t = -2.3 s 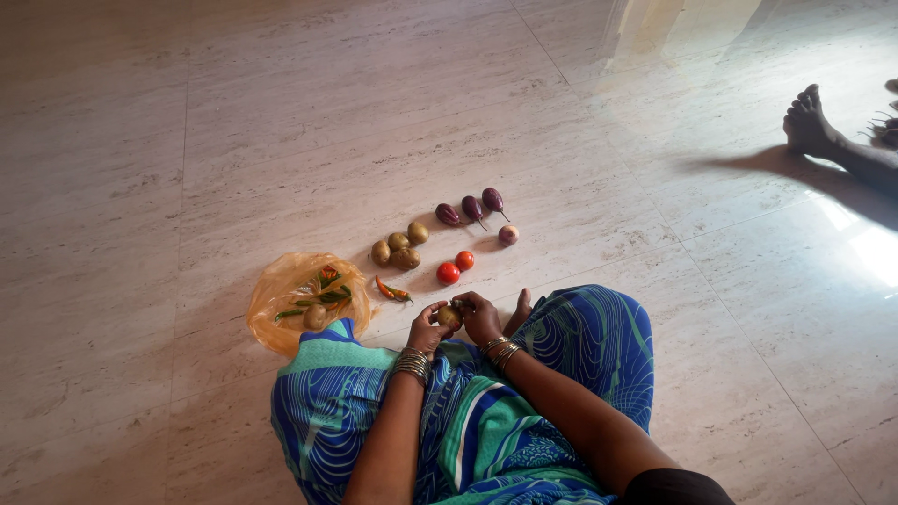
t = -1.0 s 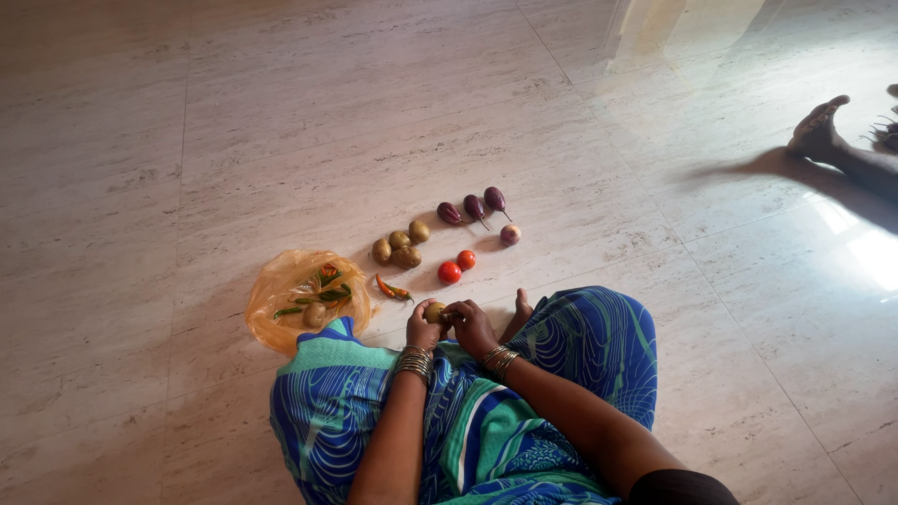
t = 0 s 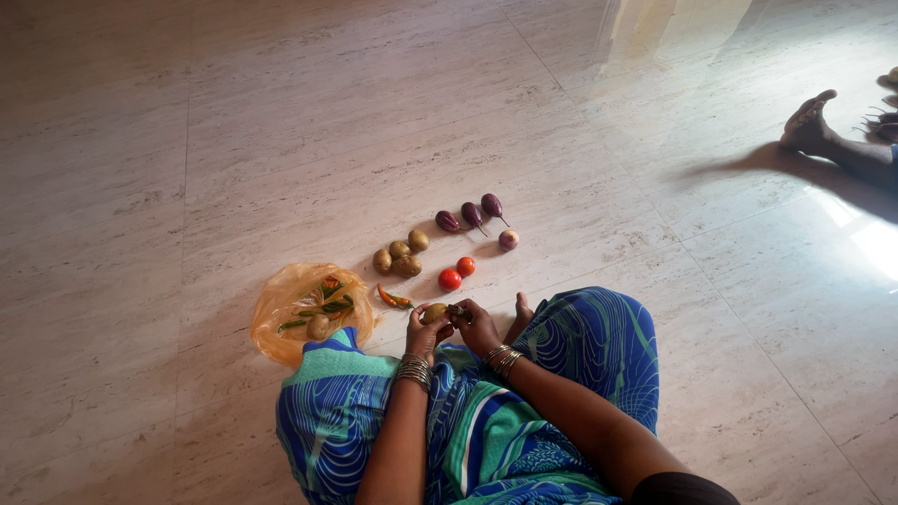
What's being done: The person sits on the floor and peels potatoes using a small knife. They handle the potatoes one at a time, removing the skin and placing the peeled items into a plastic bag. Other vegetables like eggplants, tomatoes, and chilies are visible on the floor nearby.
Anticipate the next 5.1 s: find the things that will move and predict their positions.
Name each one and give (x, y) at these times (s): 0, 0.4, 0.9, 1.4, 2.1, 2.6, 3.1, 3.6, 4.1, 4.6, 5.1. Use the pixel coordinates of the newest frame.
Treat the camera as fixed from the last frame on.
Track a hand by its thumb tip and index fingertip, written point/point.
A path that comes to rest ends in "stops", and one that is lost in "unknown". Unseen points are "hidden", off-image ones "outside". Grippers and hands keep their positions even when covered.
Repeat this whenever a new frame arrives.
left hand: (447, 316)/(430, 304) (450, 312)/(445, 309) (442, 305)/(436, 305) (454, 315)/(443, 305) (441, 311)/(425, 301) (458, 321)/(452, 309) (452, 320)/(435, 301) (456, 323)/(446, 302) (456, 323)/(447, 300) (443, 314)/(428, 296) (456, 323)/(448, 303)
right hand: (454, 318)/(453, 310) (460, 305)/(458, 301) (450, 320)/(449, 304) (460, 309)/(459, 304) (456, 323)/(448, 318) (470, 303)/(467, 299) (459, 313)/(454, 306) (467, 310)/(461, 303) (466, 305)/(459, 299) (452, 317)/(446, 307) (463, 307)/(454, 301)

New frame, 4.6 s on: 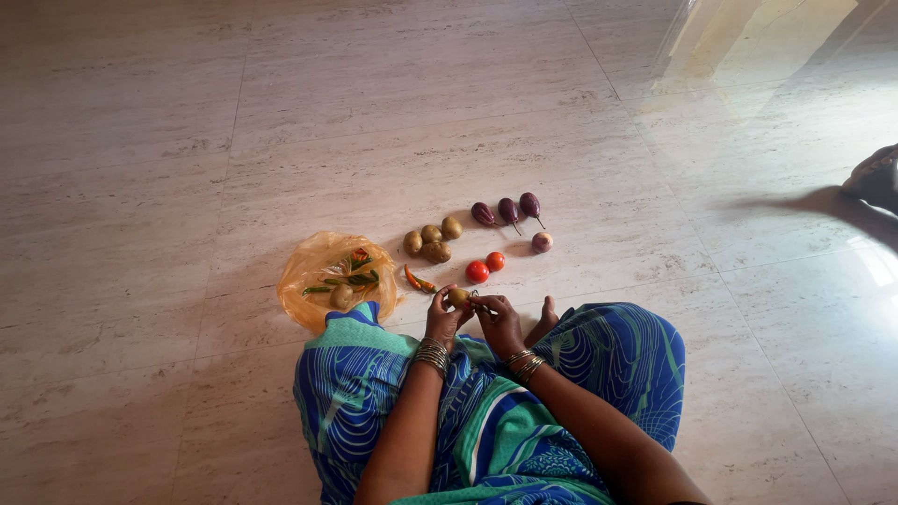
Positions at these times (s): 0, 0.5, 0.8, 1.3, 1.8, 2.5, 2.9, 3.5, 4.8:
small brown potato: (459, 297) (475, 306) (472, 302) (459, 304) (469, 310) (452, 299) (469, 306) (456, 297) (463, 306)
left hand: (469, 305)/(456, 285) (482, 316)/(475, 295) (476, 310)/(465, 290) (468, 303)/(451, 297) (479, 315)/(470, 297) (462, 301)/(455, 288) (476, 311)/(471, 296) (466, 303)/(454, 288) (476, 317)/(464, 296)

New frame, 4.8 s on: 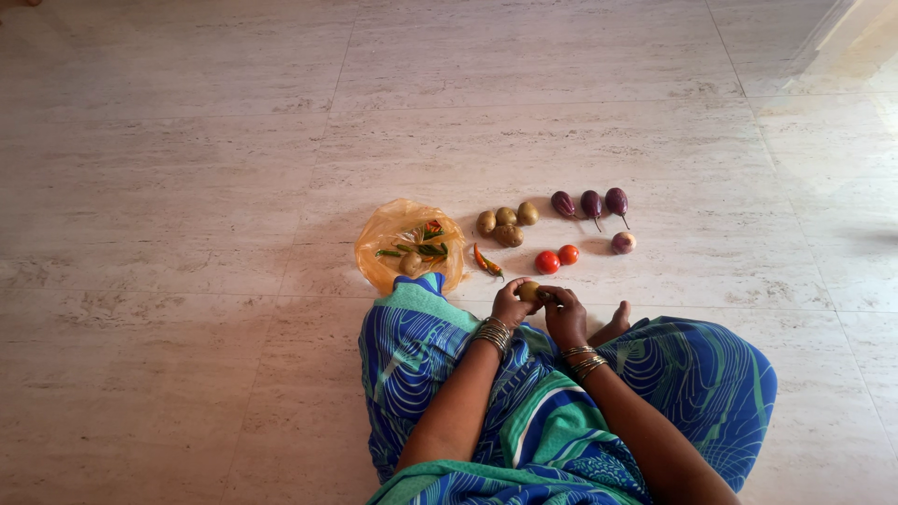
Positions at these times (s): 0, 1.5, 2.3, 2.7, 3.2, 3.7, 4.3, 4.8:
small brown potato: (529, 290) (539, 301) (535, 298) (539, 298) (530, 293) (535, 299) (532, 298) (544, 307)
left hand: (541, 304)/(532, 280) (551, 309)/(546, 292) (530, 280)/(534, 291) (532, 281)/(544, 306) (518, 277)/(536, 292) (527, 280)/(543, 300) (525, 279)/(537, 293) (544, 297)/(543, 294)

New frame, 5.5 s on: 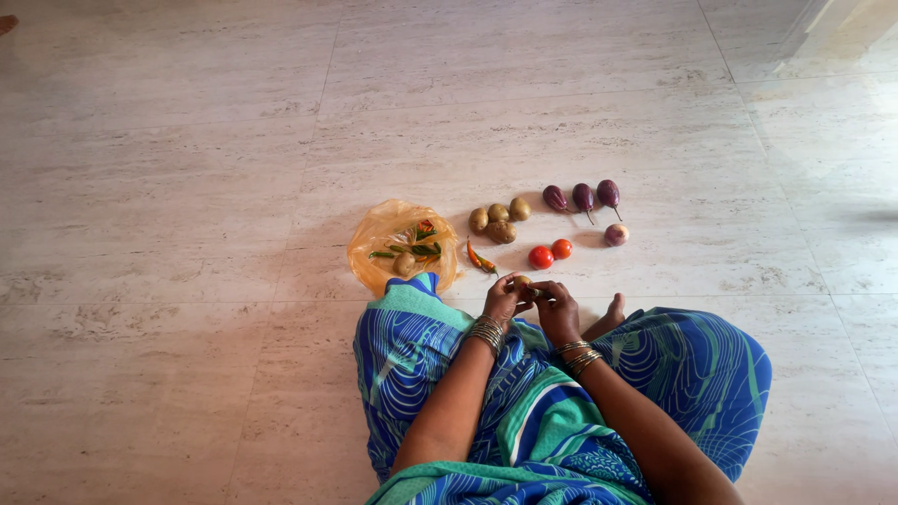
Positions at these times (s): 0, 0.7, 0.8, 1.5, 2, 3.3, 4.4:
small brown potato: (521, 283) (538, 289) (534, 285) (537, 293) (531, 286) (514, 281) (520, 285)
left hand: (526, 283)/(521, 272) (540, 296)/(537, 276) (537, 291)/(532, 271) (543, 300)/(539, 281) (537, 289)/(529, 272) (522, 277)/(516, 268) (526, 280)/(521, 267)
right hand: (537, 295)/(534, 286) (556, 289)/(547, 277) (554, 289)/(546, 275) (553, 292)/(542, 280) (549, 292)/(542, 279) (536, 294)/(531, 277) (534, 291)/(529, 271)

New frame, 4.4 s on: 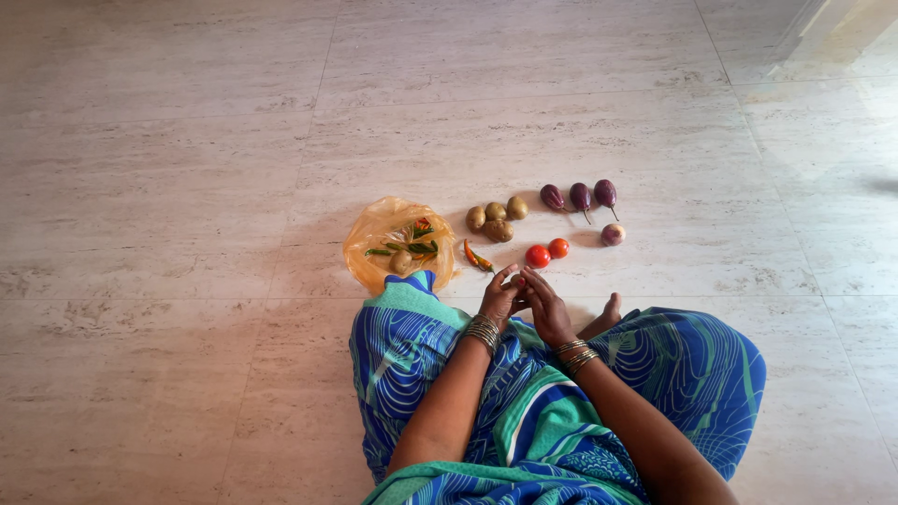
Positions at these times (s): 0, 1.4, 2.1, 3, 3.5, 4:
small brown potato: (516, 283) (533, 294) (512, 285) (518, 282) (537, 300) (514, 280)
left hand: (522, 279)/(517, 266) (531, 286)/(535, 274) (513, 273)/(516, 269) (516, 279)/(514, 271) (535, 294)/(540, 287) (514, 273)/(512, 266)
right hand: (530, 290)/(525, 270) (543, 282)/(536, 271) (531, 303)/(521, 271) (524, 295)/(528, 283) (550, 279)/(552, 277) (523, 296)/(523, 276)

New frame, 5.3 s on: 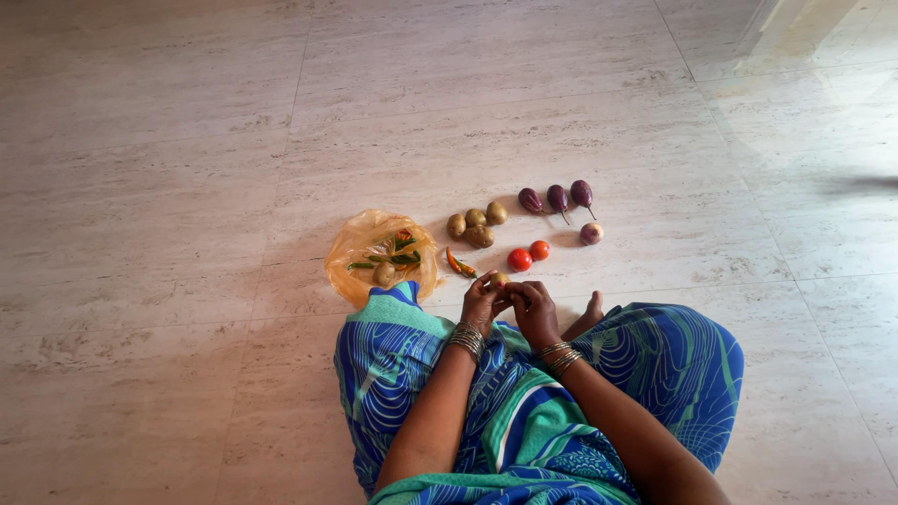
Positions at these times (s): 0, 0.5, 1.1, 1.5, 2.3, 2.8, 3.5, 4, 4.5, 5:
small brown potato: (498, 282) (519, 298) (498, 283) (520, 300) (497, 281) (522, 298) (501, 282) (517, 294) (495, 279) (522, 297)
left hand: (501, 283)/(496, 271) (519, 297)/(519, 285) (498, 282)/(492, 270) (524, 302)/(524, 286) (503, 283)/(494, 269) (525, 308)/(523, 282) (509, 291)/(496, 271) (522, 304)/(517, 280) (506, 287)/(491, 268) (525, 305)/(523, 283)
right hand: (515, 295)/(511, 285) (534, 284)/(528, 278) (513, 297)/(506, 289) (534, 284)/(527, 278) (514, 298)/(509, 287) (536, 284)/(529, 278) (519, 294)/(513, 285) (533, 286)/(527, 279) (516, 296)/(511, 285) (535, 285)/(529, 279)

